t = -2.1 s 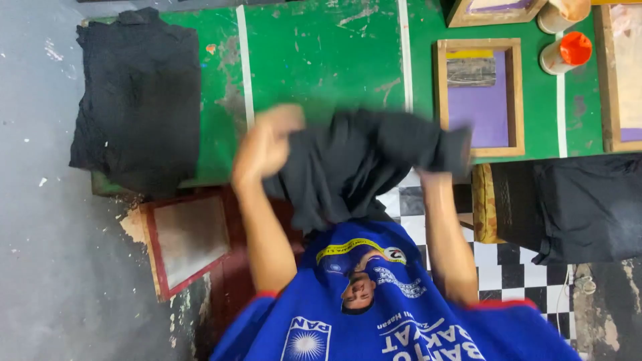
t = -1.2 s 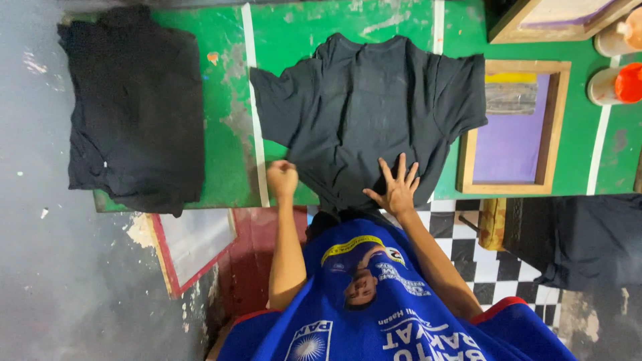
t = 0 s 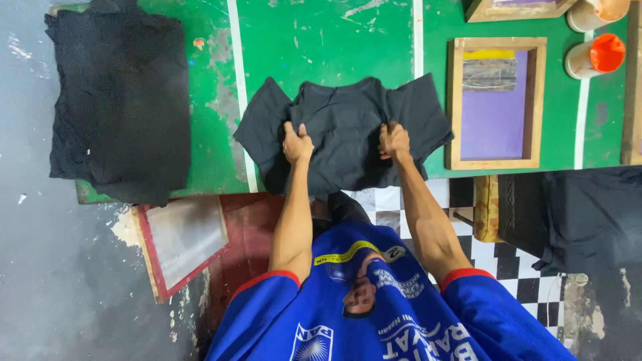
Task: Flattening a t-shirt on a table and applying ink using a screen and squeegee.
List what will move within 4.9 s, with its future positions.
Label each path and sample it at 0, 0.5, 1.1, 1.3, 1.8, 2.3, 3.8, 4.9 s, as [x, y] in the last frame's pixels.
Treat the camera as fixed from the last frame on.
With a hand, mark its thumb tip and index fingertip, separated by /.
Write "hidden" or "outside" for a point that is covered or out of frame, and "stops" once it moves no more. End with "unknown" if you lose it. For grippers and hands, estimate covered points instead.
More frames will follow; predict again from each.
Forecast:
black t-shirt: [345, 135] [378, 216] [342, 113] [336, 100] [342, 117] [346, 126] [355, 125] [343, 99]
left hand: [303, 127]/[288, 124] [307, 192]/[282, 184] [318, 139]/[292, 116] [316, 167]/[298, 145] [309, 160]/[298, 149] [266, 117]/[255, 111] [288, 108]/[285, 108] [286, 114]/[275, 100]
right hand: [380, 125]/[385, 132] [454, 222]/[455, 206] [378, 120]/[396, 99] [351, 167]/[372, 137] [350, 163]/[367, 140] [334, 109]/[347, 103] [285, 49]/[287, 41] [351, 87]/[363, 69]

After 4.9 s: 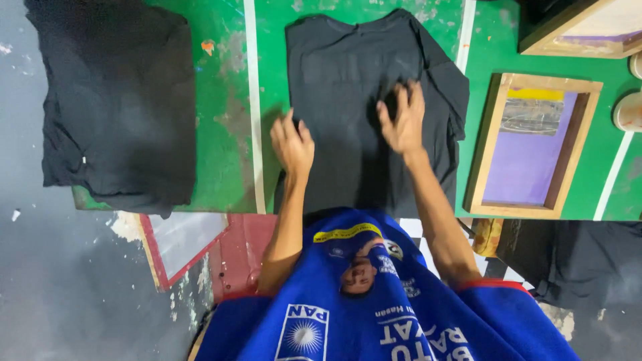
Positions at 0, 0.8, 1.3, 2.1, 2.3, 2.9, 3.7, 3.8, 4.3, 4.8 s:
black t-shirt: [369, 115] [367, 120] [376, 125] [365, 126] [359, 127] [370, 128] [369, 132] [371, 136] [377, 147] [379, 135]
left hand: [307, 124]/[296, 109] [294, 185]/[293, 186] [317, 142]/[313, 128] [323, 126]/[314, 109] [343, 104]/[339, 101] [446, 54]/[443, 46] [421, 115]/[422, 104] [428, 122]/[425, 111] [431, 111]/[430, 104] [424, 88]/[438, 76]
right hand: [379, 104]/[395, 85] [363, 182]/[376, 163] [336, 199]/[338, 177] [350, 186]/[356, 168] [388, 178]/[399, 171] [409, 190]/[423, 187] [416, 179]/[408, 175] [419, 169]/[413, 168] [446, 146]/[444, 154] [427, 198]/[437, 196]

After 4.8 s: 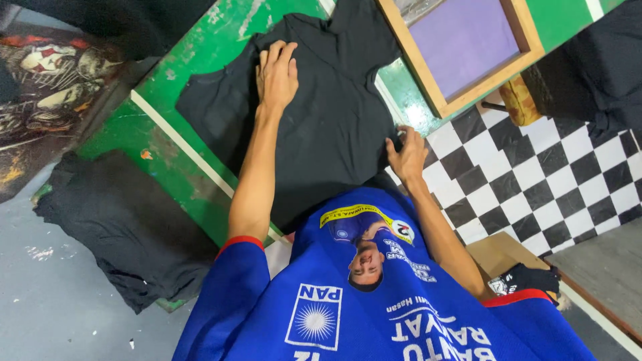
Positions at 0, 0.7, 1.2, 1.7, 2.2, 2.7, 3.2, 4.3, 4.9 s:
black t-shirt: [296, 125] [300, 122] [306, 121] [305, 118] [288, 133] [291, 122] [280, 118] [275, 109] [282, 109]
left hand: [294, 62]/[294, 43] [301, 60]/[312, 51] [294, 48]/[305, 29] [284, 37]/[295, 21] [271, 32]/[278, 29] [284, 53]/[281, 36] [255, 103]/[241, 87] [299, 159]/[278, 147] [306, 165]/[280, 149]
right hand: [387, 138]/[396, 129] [372, 148]/[381, 145] [377, 149]/[385, 147] [385, 149]/[386, 149] [378, 170]/[382, 177] [391, 160]/[394, 168] [310, 107]/[315, 90] [346, 125]/[355, 107] [368, 119]/[371, 111]

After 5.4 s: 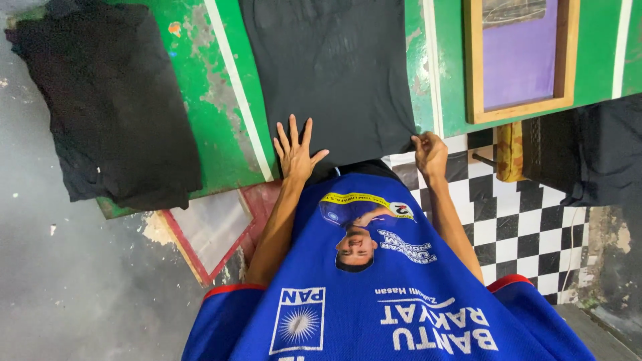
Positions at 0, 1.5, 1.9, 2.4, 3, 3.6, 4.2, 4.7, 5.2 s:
black t-shirt: [333, 70] [306, 73] stops
small wooden screen frame with purple mesh: [522, 45] [522, 45] [499, 72] [479, 62] [313, 84] [307, 71] [297, 72] stops
squeegee with yellow blade: [514, 11] [514, 11] [514, 11] [514, 11] [514, 11] [514, 11] [292, 33] [297, 30] [303, 112]
left hand: [327, 150]/[309, 118] [491, 101]/[482, 93] [461, 92]/[444, 85] [435, 89]/[413, 77] [275, 107]/[262, 96] [274, 85]/[255, 54] [292, 53]/[296, 18] [294, 38]/[301, 12] [302, 119]/[308, 94]
right hand: [411, 135]/[417, 139] [548, 91]/[558, 79] [545, 88]/[562, 67] [526, 78]/[543, 57] [352, 106]/[363, 89] [344, 92]/[358, 74] [339, 88]/[349, 67] stops

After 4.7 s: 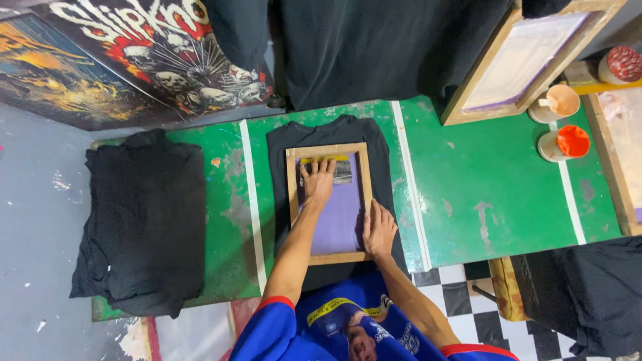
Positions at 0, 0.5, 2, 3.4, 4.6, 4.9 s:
squeegee with yellow blade: [326, 170] [329, 232] [330, 165] [326, 170] [331, 236] [330, 207]
left hand: [326, 176]/[333, 160] [331, 238]/[337, 217] [330, 174]/[336, 156] [327, 179]/[333, 161] [333, 235]/[336, 222] [332, 219]/[338, 195]

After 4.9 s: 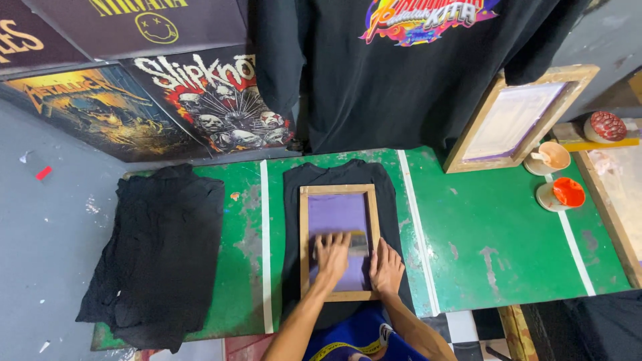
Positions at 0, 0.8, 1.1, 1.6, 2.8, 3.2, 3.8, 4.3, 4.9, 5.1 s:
squeegee with yellow blade: [340, 245] [336, 256] [338, 257] [338, 226] [337, 273] [335, 206] [335, 216] stops
left hand: [341, 257]/[349, 233] [339, 254]/[343, 241] [338, 262]/[346, 243] [338, 235]/[345, 218] [338, 281]/[344, 259] [337, 211]/[341, 198] [333, 265]/[338, 235] [340, 303]/[326, 274] [332, 304]/[324, 294] [332, 301]/[325, 290]
right hand: [374, 253]/[381, 239] [374, 249]/[381, 239] [374, 250]/[382, 240] [375, 252]/[380, 241] [372, 254]/[379, 243] [373, 254]/[380, 243] [372, 255]/[380, 245] [364, 308]/[363, 278] [374, 306]/[376, 287] [376, 304]/[377, 285]

